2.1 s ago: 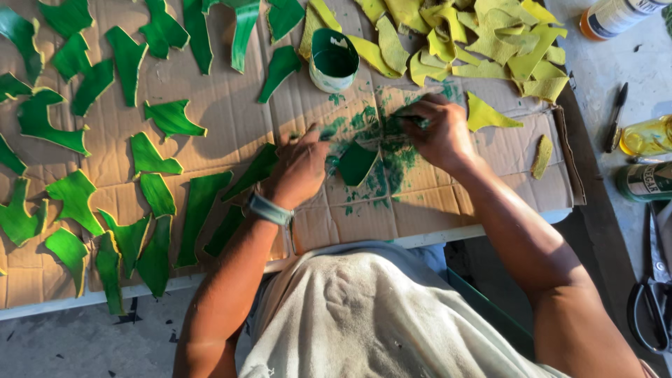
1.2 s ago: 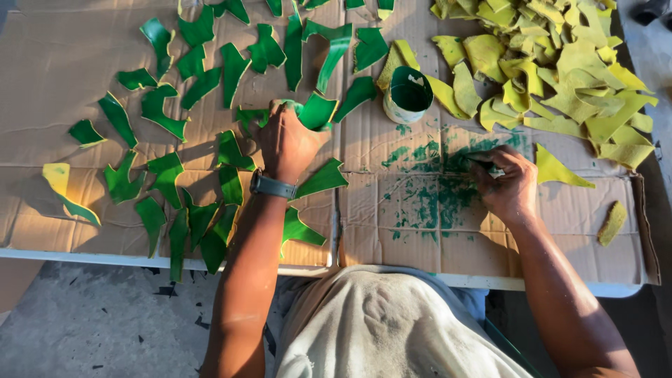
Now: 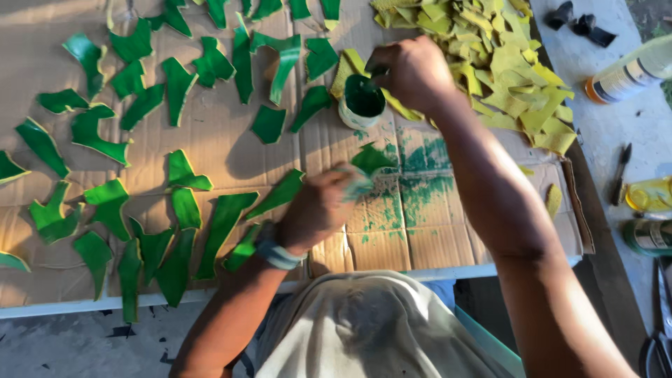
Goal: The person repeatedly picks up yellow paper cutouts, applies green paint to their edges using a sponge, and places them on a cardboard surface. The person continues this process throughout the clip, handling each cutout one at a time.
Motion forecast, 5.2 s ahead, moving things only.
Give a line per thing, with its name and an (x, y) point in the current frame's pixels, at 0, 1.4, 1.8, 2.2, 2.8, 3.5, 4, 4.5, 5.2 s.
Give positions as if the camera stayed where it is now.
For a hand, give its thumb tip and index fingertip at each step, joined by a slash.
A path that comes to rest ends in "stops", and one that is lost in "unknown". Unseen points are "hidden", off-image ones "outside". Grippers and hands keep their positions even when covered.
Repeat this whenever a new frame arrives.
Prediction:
paint-soaked green sponge: (376, 71) (383, 184) (406, 154) (382, 167) (386, 137) (386, 158) (407, 150) (378, 179) (407, 135)
green notched pointed cutout: (372, 160) (383, 162) (382, 162) (377, 164) (382, 166) (380, 165) (386, 161) (388, 155) (391, 163)
left hand: (350, 190)/(363, 178) (363, 198)/(364, 162) (351, 202)/(354, 160) (351, 198)/(358, 160) (347, 200)/(355, 158) (353, 197)/(347, 150) (345, 197)/(351, 158) (349, 201)/(357, 153) (352, 202)/(357, 156)
right hand: (371, 85)/(373, 73) (395, 190)/(394, 181) (408, 162)/(409, 155) (394, 171)/(392, 162) (386, 153)/(385, 147) (386, 165)/(387, 158) (412, 161)/(410, 152) (382, 189)/(378, 184) (403, 144)/(402, 140)

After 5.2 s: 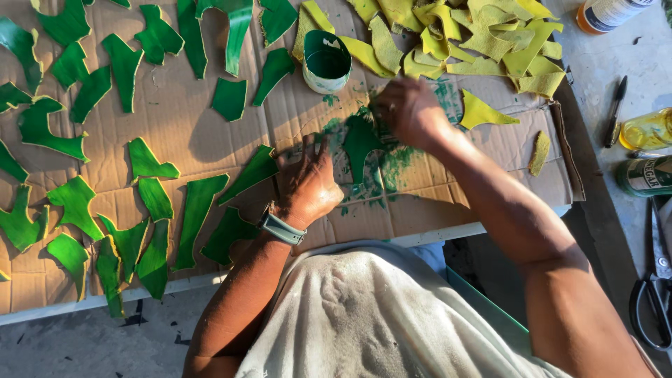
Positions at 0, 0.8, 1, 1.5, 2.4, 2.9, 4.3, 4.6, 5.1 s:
paint-soaked green sponge: (378, 109) (419, 113) (415, 106) (423, 105) (409, 51) (318, 41) (363, 161) (374, 110) (383, 117)
green notched pointed cutout: (359, 142) (360, 147) (355, 148) (279, 122) (174, 88) stops
green L-shaped cutout: (148, 163) (148, 163) (148, 163) (148, 163) (178, 144) (171, 143) (360, 143) stops
left hand: (328, 185)/(327, 137) (345, 165)/(342, 146) (344, 162)/(339, 148) (282, 150)/(258, 135) (152, 138)/(131, 138) (150, 138)/(134, 118) (320, 152)/(328, 134) (318, 147)/(324, 136) (319, 151)/(324, 139)
right hand: (375, 120)/(373, 116) (422, 114)/(421, 108) (427, 113)/(425, 105) (427, 108)/(428, 105) (413, 60)/(410, 48) (333, 39)/(322, 38) (369, 172)/(367, 166) (370, 116)/(368, 111) (388, 120)/(386, 114)

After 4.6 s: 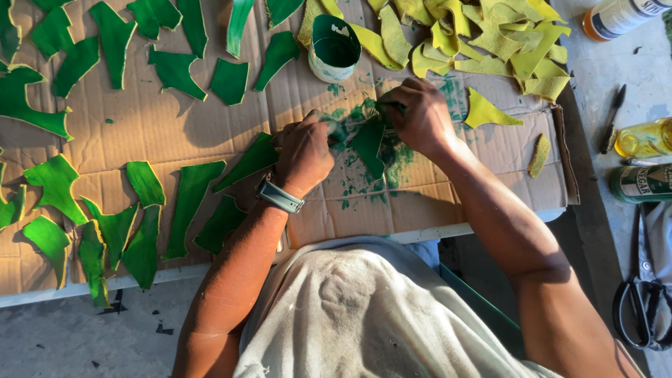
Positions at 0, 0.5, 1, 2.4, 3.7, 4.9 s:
paint-soaked green sponge: (384, 108) (393, 116) (360, 137) (386, 128) (414, 135) (459, 85)
green L-shaped cutout: (368, 144) (367, 144) hidden (382, 131) stops
left hand: (323, 143)/(329, 132) (324, 147)/(330, 135) (323, 144)/(332, 137) (346, 135)/(350, 133) (345, 136)/(350, 135) (360, 154)/(360, 151)
right hand: (380, 114)/(378, 108) (398, 119)/(396, 113) (366, 146)/(365, 138) (393, 132)/(392, 125) (401, 140)/(403, 132) (470, 95)/(472, 89)

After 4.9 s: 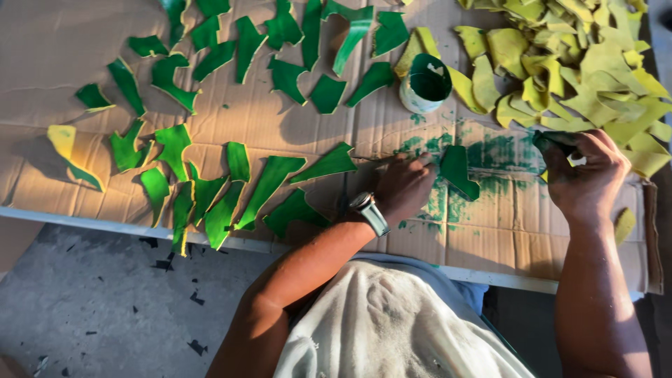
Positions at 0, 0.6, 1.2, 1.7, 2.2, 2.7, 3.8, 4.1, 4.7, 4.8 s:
paint-soaked green sponge: (544, 142) (544, 138) (503, 97) (439, 77) (427, 76) (456, 83) (532, 131) (466, 197) (435, 193) (451, 183)
green L-shaped cutout: (457, 171) (262, 113) (259, 108) stops
small oblong green cutout: (238, 161) (238, 161) (238, 161) (238, 161) (237, 165) (240, 166) (431, 194) (442, 188) (438, 189) (435, 189)
left hand: (428, 185)/(428, 181) (244, 126)/(239, 117) (192, 119)/(185, 115) (228, 158)/(218, 152) (228, 158)/(225, 151) (228, 162)/(223, 143) (420, 166)/(433, 160) (401, 192)/(414, 166) (405, 193)/(427, 154) (404, 193)/(425, 159)
right hand: (554, 153)/(557, 148) (549, 146)/(552, 141) (502, 99)/(502, 90) (451, 77)/(457, 65) (434, 82)/(434, 72) (458, 88)/(465, 76) (534, 137)/(537, 130) (465, 206)/(460, 197) (452, 189)/(454, 182) (458, 189)/(460, 182)

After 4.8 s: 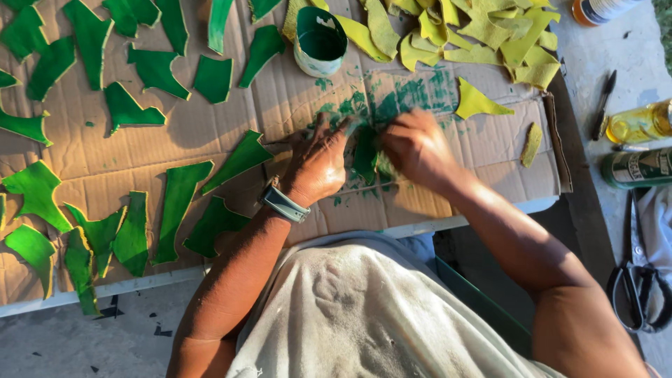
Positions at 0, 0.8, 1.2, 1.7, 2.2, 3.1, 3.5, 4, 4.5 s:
paint-soaked green sponge: (379, 142) (368, 172) (376, 130) (380, 144) (379, 155) (394, 118) (388, 120) (392, 121) (403, 113)
left hand: (336, 163)/(348, 121) (331, 170)/(341, 141) (330, 154)/(342, 117) (330, 160)/(342, 119) (339, 161)/(340, 118) (331, 162)/(337, 117) (334, 166)/(332, 120) (328, 163)/(340, 121) (383, 129)/(385, 114)
right hand: (387, 147)/(387, 139) (377, 181)/(373, 173) (377, 135)/(378, 127) (393, 152)/(387, 146) (387, 167)/(386, 159) (397, 128)/(392, 120) (396, 126)/(393, 114) (402, 126)/(395, 111) (410, 118)/(404, 102)

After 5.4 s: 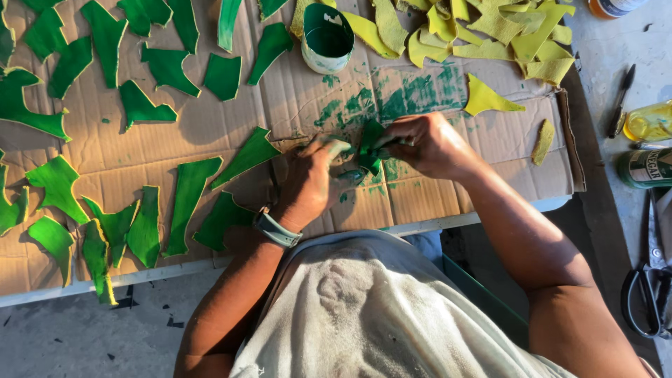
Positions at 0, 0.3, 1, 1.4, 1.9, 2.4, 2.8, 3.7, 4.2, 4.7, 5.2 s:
paint-soaked green sponge: (374, 150) (366, 155) (381, 122) (386, 101) (421, 137) (435, 136) (436, 139) (427, 143) (427, 125) (416, 80) (313, 29)
small oblong green cutout: (370, 144) (367, 142) (366, 148) (365, 149) (370, 155) (378, 160) (376, 176) (106, 125) (106, 125) (106, 125) hidden
green three-pronged cutout: (56, 184) (56, 184) (56, 184) (56, 184) (56, 184) (56, 184) (56, 184) (56, 184) (56, 184) (37, 174) (165, 107)
left hand: (332, 163)/(345, 145) (333, 161)/(344, 150) (343, 172)/(324, 122) (325, 166)/(326, 126) (348, 139)/(357, 132) (354, 141)/(359, 131) (355, 160)/(357, 147) (5, 94)/outside (35, 186)/(13, 171) (5, 176)/outside (135, 107)/(125, 82)
right hand: (389, 150)/(379, 141) (377, 160)/(371, 150) (382, 136)/(375, 130) (389, 107)/(385, 98) (423, 139)/(424, 131) (446, 134)/(443, 127) (446, 141)/(439, 137) (434, 138)/(428, 136) (440, 127)/(433, 123) (422, 76)/(415, 64) (310, 15)/(308, 26)

